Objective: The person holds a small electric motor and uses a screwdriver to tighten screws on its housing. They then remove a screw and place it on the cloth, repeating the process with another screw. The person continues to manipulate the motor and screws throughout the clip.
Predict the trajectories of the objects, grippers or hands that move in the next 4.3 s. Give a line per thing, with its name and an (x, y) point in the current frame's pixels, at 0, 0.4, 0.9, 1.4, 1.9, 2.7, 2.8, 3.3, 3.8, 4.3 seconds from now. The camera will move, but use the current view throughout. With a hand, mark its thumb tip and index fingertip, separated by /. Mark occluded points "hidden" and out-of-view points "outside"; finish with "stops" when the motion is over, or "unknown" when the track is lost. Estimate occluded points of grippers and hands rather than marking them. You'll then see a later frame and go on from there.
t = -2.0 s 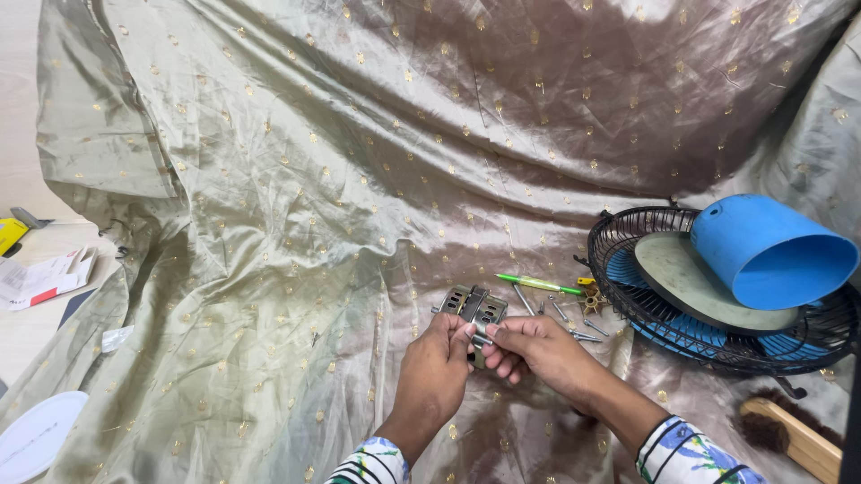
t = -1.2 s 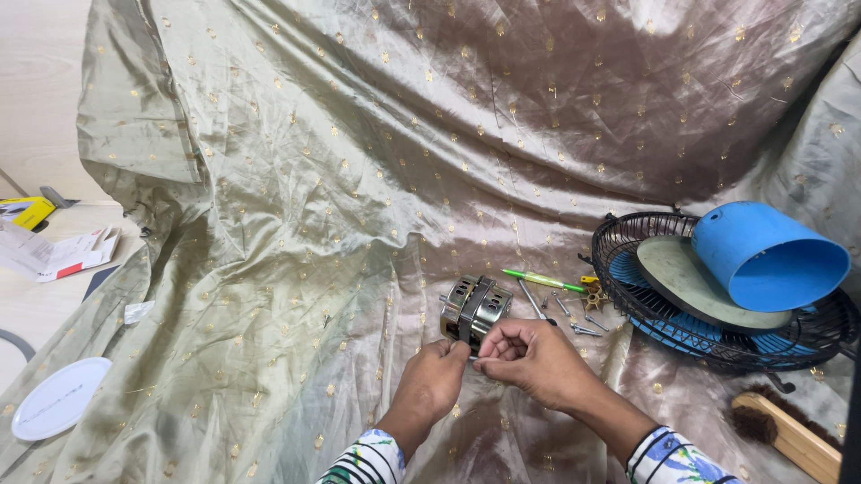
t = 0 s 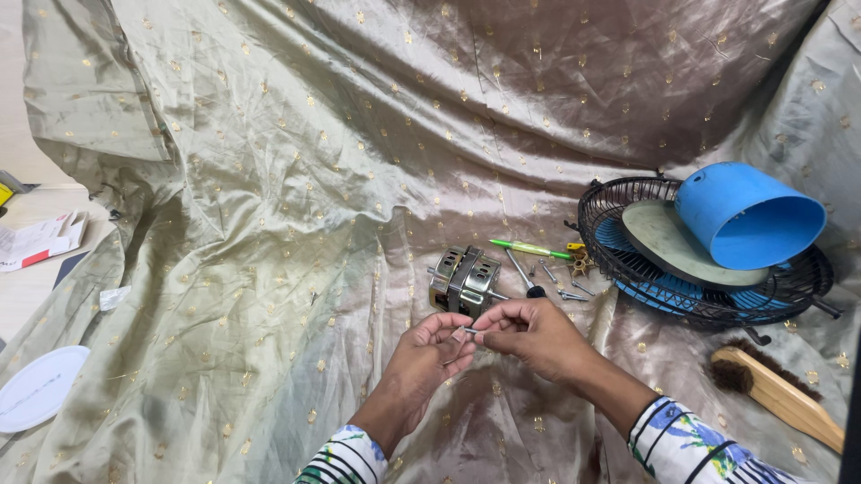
long silver bolt: (474, 331) (472, 328) (464, 324) (467, 315) (464, 320) (469, 314) (465, 315) (466, 325) (466, 332) (460, 323)
left hand: (463, 338)/(469, 326) (456, 320)/(465, 328) (451, 299)/(457, 337) (453, 303)/(464, 305) (451, 292)/(453, 320) (457, 307)/(468, 310) (454, 304)/(469, 316) (449, 304)/(446, 344) (453, 323)/(455, 349) (449, 309)/(447, 342)
right hand: (484, 341)/(478, 333) (478, 337)/(477, 332) (474, 329)/(472, 323) (475, 322)/(474, 316) (472, 325)/(469, 321) (474, 319)/(472, 316) (476, 322)/(473, 318) (475, 335)/(474, 330) (477, 338)/(478, 331) (466, 325)/(466, 325)

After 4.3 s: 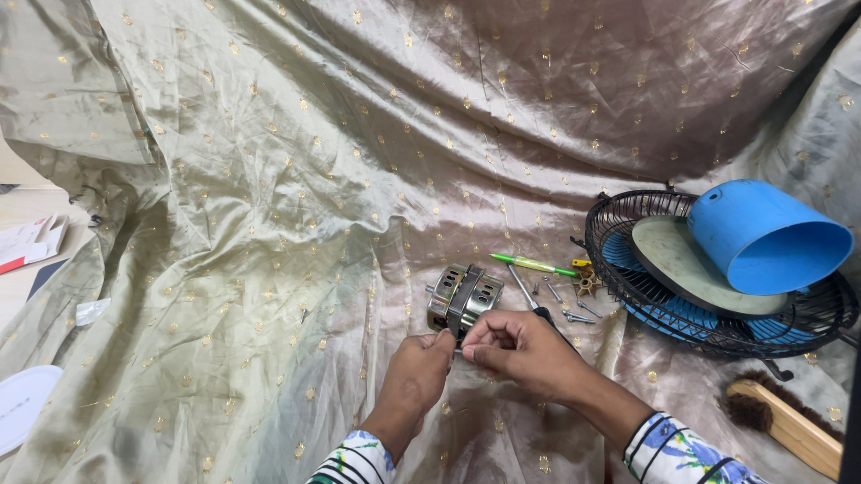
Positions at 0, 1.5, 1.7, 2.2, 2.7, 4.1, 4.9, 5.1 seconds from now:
long silver bolt: (460, 351) (487, 315) (494, 314) (466, 321) (461, 316) (461, 320) (456, 316) (454, 316)
left hand: (447, 334)/(446, 370) (437, 307)/(442, 319) (430, 313)/(431, 309) (441, 307)/(433, 314) (438, 304)/(434, 310) (449, 307)/(438, 310) (444, 311)/(438, 317) (440, 303)/(439, 308)
right hand: (466, 354)/(467, 353) (492, 317)/(491, 316) (501, 316)/(500, 310) (481, 328)/(484, 322) (473, 328)/(475, 314) (472, 335)/(472, 311) (467, 325)/(454, 299) (463, 325)/(453, 301)

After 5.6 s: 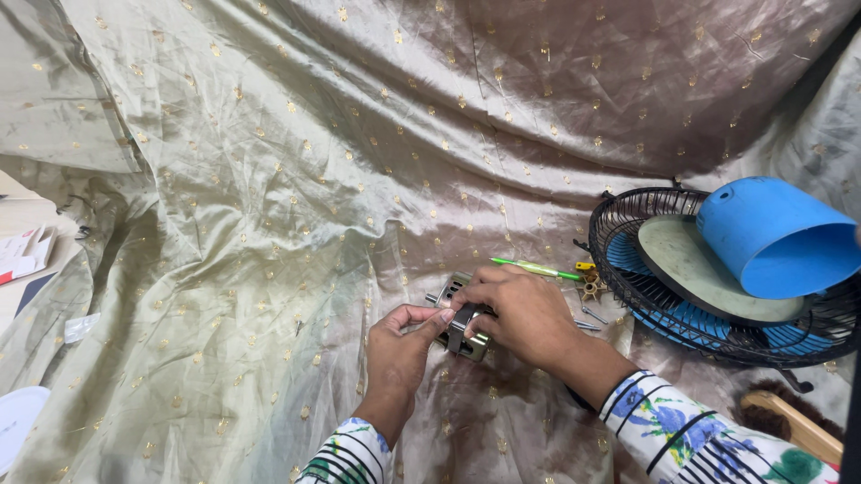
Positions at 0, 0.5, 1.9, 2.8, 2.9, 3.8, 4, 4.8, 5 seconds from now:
right hand: (470, 330)/(458, 303) (474, 330)/(460, 305) (472, 332)/(460, 303) (476, 330)/(455, 300) (475, 333)/(457, 303) (472, 331)/(469, 318) (471, 329)/(470, 317) (471, 331)/(457, 296) (473, 333)/(451, 306)

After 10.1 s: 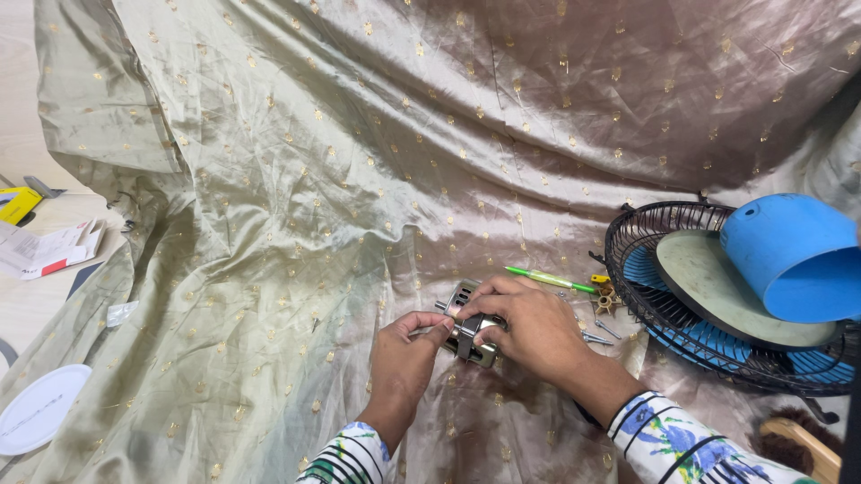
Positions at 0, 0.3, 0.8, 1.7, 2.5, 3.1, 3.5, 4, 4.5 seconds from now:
left hand: (448, 325)/(446, 326) (449, 319)/(444, 329) (450, 321)/(444, 325) (449, 327)/(447, 326) (452, 326)/(441, 313) stops

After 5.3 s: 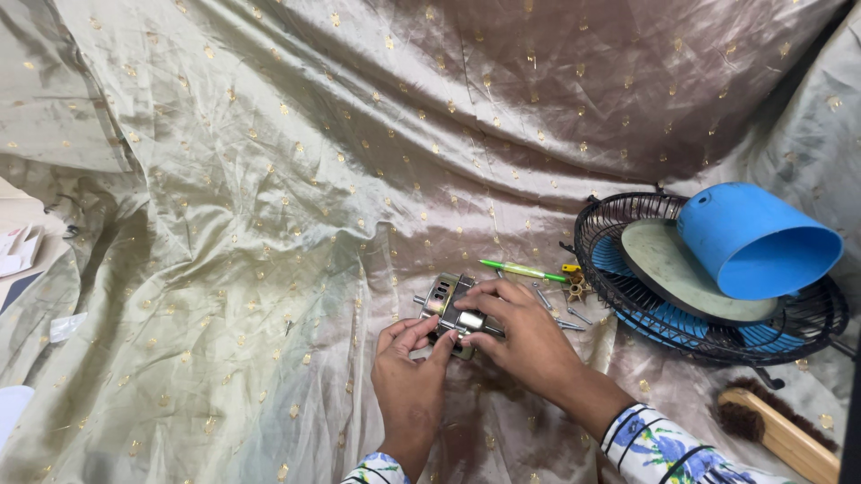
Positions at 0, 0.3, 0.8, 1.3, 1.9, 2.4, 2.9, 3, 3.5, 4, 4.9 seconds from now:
small metal electric motor: (455, 312) (458, 312) (460, 306) (451, 308) (447, 306) (437, 290) stops
black-handled screwdriver: (564, 399) (564, 399) (564, 399) (539, 339) (531, 327) (534, 306) (528, 347) (529, 350) (528, 352) (526, 355) (527, 363)
left hand: (454, 335)/(436, 317) (453, 334)/(437, 318) (461, 334)/(435, 316) (474, 339)/(426, 312) (469, 334)/(422, 310) (455, 315)/(412, 294) (451, 320)/(414, 299) (451, 319)/(413, 297) stops
right hand: (464, 343)/(461, 305) (477, 352)/(471, 299) (577, 363)/(586, 329) (535, 382)/(556, 326) (528, 346)/(549, 323) (535, 316)/(540, 310) (514, 365)/(534, 341) (519, 367)/(534, 338) (514, 369)/(531, 348) (512, 369)/(519, 356) (510, 379)/(524, 348)

